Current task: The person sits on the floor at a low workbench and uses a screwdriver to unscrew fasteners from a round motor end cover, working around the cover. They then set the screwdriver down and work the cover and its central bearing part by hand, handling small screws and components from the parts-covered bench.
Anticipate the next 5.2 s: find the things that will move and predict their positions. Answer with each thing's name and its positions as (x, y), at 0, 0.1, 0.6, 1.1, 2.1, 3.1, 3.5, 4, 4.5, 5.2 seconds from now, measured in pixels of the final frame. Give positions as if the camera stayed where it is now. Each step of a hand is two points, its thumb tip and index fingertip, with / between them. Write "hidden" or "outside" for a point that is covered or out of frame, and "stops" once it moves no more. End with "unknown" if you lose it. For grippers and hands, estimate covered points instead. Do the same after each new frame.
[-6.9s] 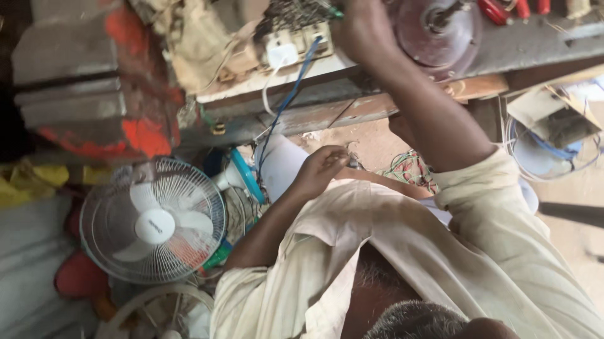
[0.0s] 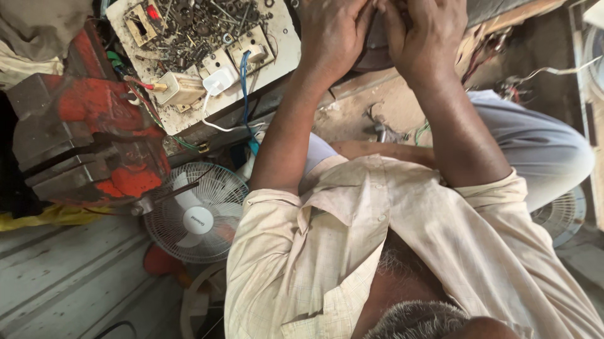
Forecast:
left hand: (374, 5)/outside (375, 1)/outside outside outside outside stops

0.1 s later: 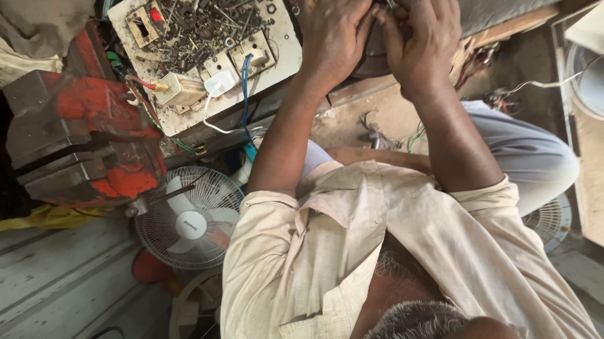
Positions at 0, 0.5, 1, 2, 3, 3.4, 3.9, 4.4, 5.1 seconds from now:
left hand: (373, 12)/outside (374, 2)/outside (380, 0)/outside outside stops
right hand: (391, 20)/(400, 11) outside (392, 4)/outside outside outside outside outside (393, 3)/outside outside

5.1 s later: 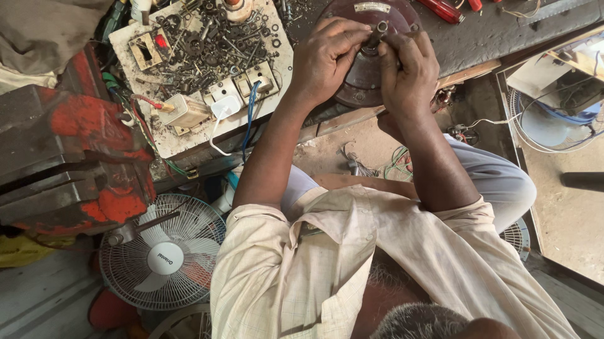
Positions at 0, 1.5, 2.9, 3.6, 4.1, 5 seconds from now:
left hand: (358, 45)/(370, 33) (359, 46)/(370, 29) (360, 47)/(370, 33) (357, 59)/(361, 48) stops
right hand: (383, 46)/(391, 38) (382, 47)/(392, 39) (383, 46)/(391, 42) (371, 65)/(382, 57) (376, 62)/(385, 56) (374, 60)/(382, 54)

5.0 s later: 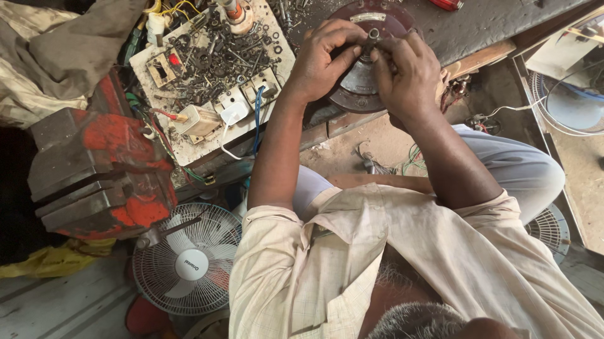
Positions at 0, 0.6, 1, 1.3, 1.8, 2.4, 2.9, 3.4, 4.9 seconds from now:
left hand: (361, 49)/(364, 41) (361, 49)/(366, 41) (361, 48)/(366, 40) (361, 49)/(368, 41) (360, 50)/(369, 41) (360, 50)/(369, 42) (360, 51)/(369, 43) (370, 46)/(378, 36) (378, 43)/(385, 28)
right hand: (377, 53)/(384, 46) (376, 56)/(384, 49) (378, 54)/(385, 48) (378, 53)/(383, 48) (380, 53)/(385, 50) (380, 54)/(387, 49) (381, 54)/(389, 46) (391, 54)/(399, 48) (393, 46)/(398, 37)

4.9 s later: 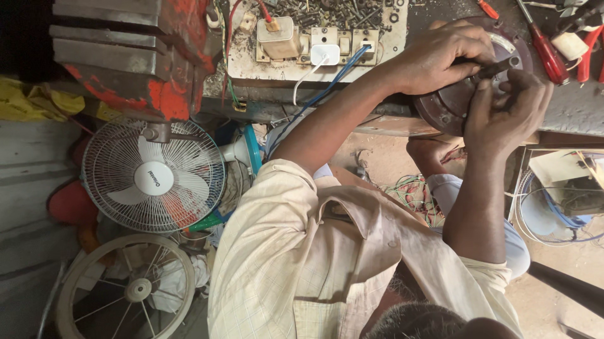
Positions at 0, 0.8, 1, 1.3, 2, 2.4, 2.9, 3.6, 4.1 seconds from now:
left hand: (478, 74)/(494, 64) (478, 74)/(495, 66) (479, 75)/(494, 67) (479, 75)/(496, 67) (475, 80)/(494, 70) (472, 81)/(493, 71) (473, 81)/(492, 72) (472, 84)/(489, 73) (471, 91)/(488, 77)
right hand: (493, 85)/(504, 80) (494, 89)/(504, 85) (498, 83)/(500, 85) (494, 90)/(506, 84) (497, 92)/(499, 93) (497, 90)/(498, 89) (497, 94)/(495, 94) (489, 105)/(486, 96) (480, 103)/(470, 94)

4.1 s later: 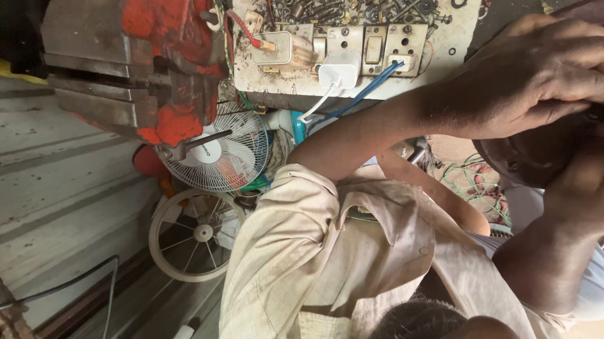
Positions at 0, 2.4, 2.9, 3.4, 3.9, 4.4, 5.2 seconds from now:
small metal bushing: hidden hidden (467, 197) (483, 235) (485, 232) (483, 231) (485, 244)
small thin metal pin: hidden hidden (482, 226) (487, 243) (494, 241) (493, 241) hidden
left hand: (578, 115)/outside (376, 118)/(384, 95) (452, 198)/(480, 200) (469, 238)/(495, 237) (474, 240)/(496, 234) (470, 234)/(488, 234) (475, 249)/(508, 247)
right hand: (590, 131)/(579, 112) (445, 16)/(447, 7) (476, 228)/(491, 233) (484, 242)/(502, 252) (492, 242)/(502, 250) (480, 241)/(499, 251) (485, 241)/(498, 245)

